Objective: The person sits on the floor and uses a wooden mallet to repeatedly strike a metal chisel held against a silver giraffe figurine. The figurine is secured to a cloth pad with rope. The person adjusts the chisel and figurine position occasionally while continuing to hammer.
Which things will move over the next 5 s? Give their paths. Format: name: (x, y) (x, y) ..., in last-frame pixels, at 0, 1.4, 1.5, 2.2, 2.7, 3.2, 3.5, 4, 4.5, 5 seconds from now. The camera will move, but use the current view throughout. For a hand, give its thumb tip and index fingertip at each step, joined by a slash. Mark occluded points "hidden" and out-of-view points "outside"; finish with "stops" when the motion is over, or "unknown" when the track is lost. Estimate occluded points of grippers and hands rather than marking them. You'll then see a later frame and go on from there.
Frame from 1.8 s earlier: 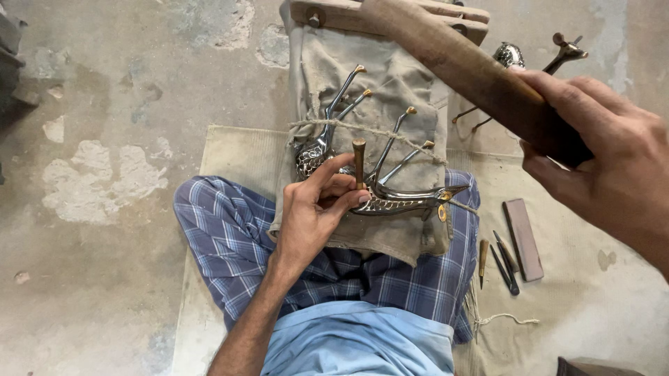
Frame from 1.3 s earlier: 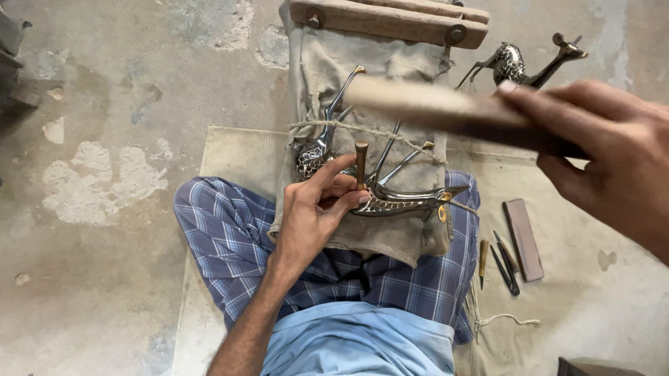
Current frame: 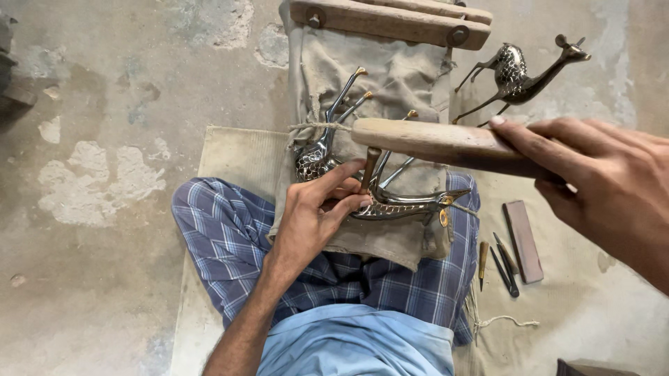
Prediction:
wooden mallet: (481, 149) (480, 150) (486, 142) (485, 153) (492, 149) (474, 155) (485, 96) (487, 96) (484, 109) (473, 147)
metal chisel: (369, 172) (365, 172) (363, 172) (367, 174) (345, 164) (353, 159) (353, 158) (356, 158) (357, 161) (359, 164)
left hand: (368, 200)/(365, 158) (366, 201)/(360, 159) (366, 199)/(357, 161) (366, 201)/(360, 162) (351, 187)/(340, 143) (359, 183)/(350, 142) (359, 181)/(349, 143) (360, 183)/(350, 143) stops
right hand: (537, 181)/(496, 128) (538, 178)/(493, 123) (538, 160)/(493, 115) (530, 181)/(495, 131) (530, 187)/(534, 135) (518, 185)/(492, 140) (534, 151)/(519, 81) (534, 145)/(518, 71) (528, 163)/(505, 85) (530, 174)/(492, 123)

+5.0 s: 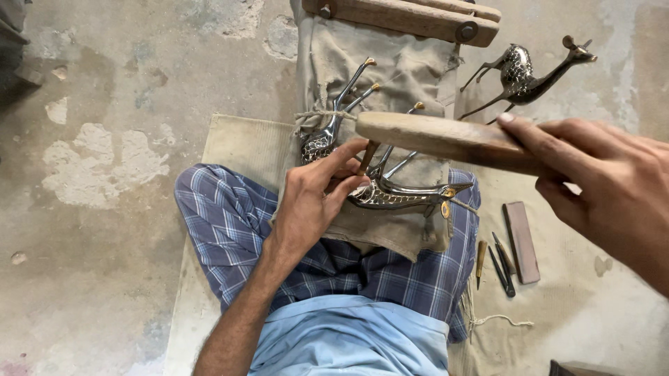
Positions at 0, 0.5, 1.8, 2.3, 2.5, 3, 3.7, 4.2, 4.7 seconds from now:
wooden mallet: (483, 147) (484, 143) (483, 155) (488, 158) (493, 153) (482, 158) (493, 154) (515, 137) (500, 159)
left hand: (364, 179)/(365, 139) (365, 181)/(367, 142) (366, 186)/(373, 143) (366, 185)/(373, 143) (366, 188)/(374, 147) (364, 188)/(371, 146) (365, 190)/(368, 149) stops
right hand: (537, 177)/(504, 124) (540, 179)/(517, 122) (529, 186)/(510, 139) (529, 195)/(516, 142) (521, 200)/(515, 135) (519, 195)/(504, 144) (516, 201)/(509, 140) (521, 192)/(538, 122) (517, 202)/(517, 143)

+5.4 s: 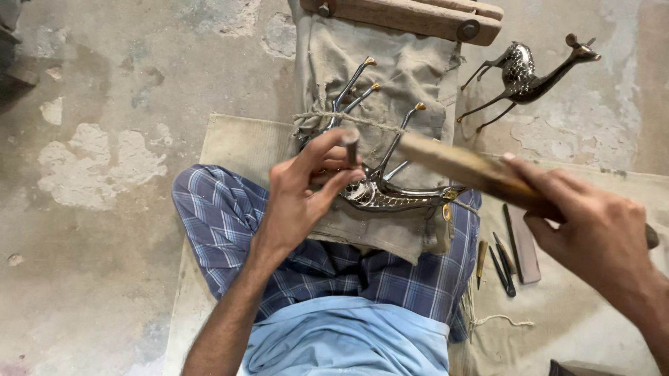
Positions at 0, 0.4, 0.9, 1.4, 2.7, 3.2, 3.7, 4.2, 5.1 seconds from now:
wooden mallet: (497, 181) (483, 177) (517, 133) (494, 154) (500, 166) (527, 135) (523, 146) (518, 155) (512, 153)
metal chisel: (352, 155) (377, 158) (380, 160) (379, 163) (372, 158) (385, 162) stops
left hand: (356, 174)/(348, 132) (367, 179)/(375, 136) (369, 181)/(379, 140) (369, 183)/(380, 139) (365, 176)/(372, 135) (371, 186)/(384, 143) stops
right hand: (530, 213)/(518, 163) (516, 207)/(501, 156) (539, 175)/(557, 101) (544, 187)/(516, 135) (530, 201)/(525, 145) (531, 194)/(541, 139) (543, 190)/(552, 124) (547, 191)/(551, 130) (536, 201)/(535, 138)

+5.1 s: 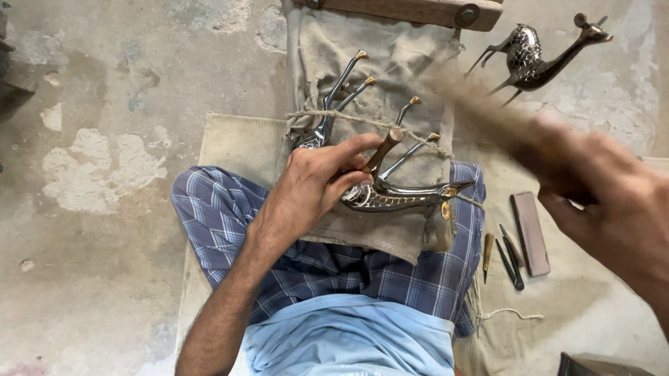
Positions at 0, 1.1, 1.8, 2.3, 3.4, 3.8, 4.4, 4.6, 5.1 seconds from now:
wooden mallet: (517, 139) (502, 157) (537, 138) (532, 145) (498, 169) (533, 149) (523, 161) (533, 146) (529, 144)
left hand: (367, 181)/(378, 137) (367, 184)/(385, 138) (369, 184)/(388, 141) (368, 182)/(386, 138) (372, 179)/(393, 136) stops
right hand: (546, 189)/(542, 121) (540, 192)/(530, 138) (531, 188)/(554, 141) (532, 196)/(547, 142) (524, 211)/(519, 156) (523, 192)/(558, 137) (508, 204)/(524, 152) (519, 195)/(547, 142) (513, 198)/(541, 142)

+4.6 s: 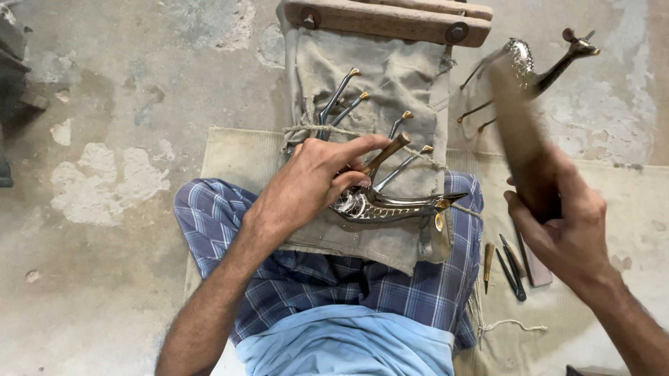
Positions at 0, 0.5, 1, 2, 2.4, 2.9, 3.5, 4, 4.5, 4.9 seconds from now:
wooden mallet: (525, 146) (521, 145) (526, 146) (606, 230) (583, 151) (541, 156) (477, 185) (476, 191) (484, 189) (521, 142)
metal chisel: (384, 156) (383, 156) (384, 155) (354, 156) (378, 169) (379, 173) (376, 173) (375, 174) (370, 169) (367, 162)
left hand: (367, 183)/(387, 136) (368, 183)/(387, 139) (368, 182)/(390, 137) (349, 183)/(348, 134) (359, 188)/(376, 155) (360, 190)/(380, 160) (361, 193)/(381, 159) (359, 193)/(381, 164) (356, 185)/(375, 158) (355, 183)/(366, 145)
right hand: (513, 195)/(538, 142) (508, 198)/(533, 142) (514, 198)/(539, 140) (506, 236)/(526, 225) (521, 221)/(535, 211) (495, 219)/(534, 196) (503, 219)/(518, 195) (508, 231)/(525, 200) (505, 244)/(524, 206) (500, 222)/(537, 192)

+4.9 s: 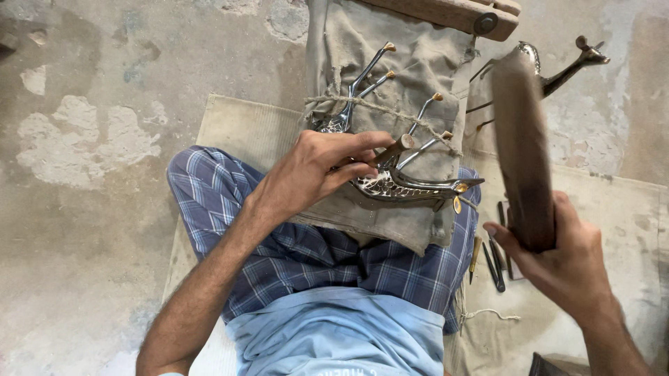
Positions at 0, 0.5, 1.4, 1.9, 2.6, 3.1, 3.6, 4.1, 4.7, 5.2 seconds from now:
wooden mallet: (526, 155) (461, 159) (476, 161) (532, 144) (525, 163) (513, 172) (594, 163) (552, 166) (483, 177) (489, 176)
left hand: (373, 173)/(392, 136) (373, 173)/(393, 138) (371, 177)/(395, 140) (371, 177)/(395, 143) (372, 178)/(396, 143) (372, 181)/(396, 146) stops
right hand: (497, 227)/(533, 202) (486, 211)/(513, 182) (527, 192)/(538, 150) (522, 192)/(565, 137) (526, 193)/(535, 164) (518, 198)/(534, 166) (519, 199)/(543, 159) (519, 200)/(542, 167) (518, 200)/(526, 163) (522, 201)/(532, 167)

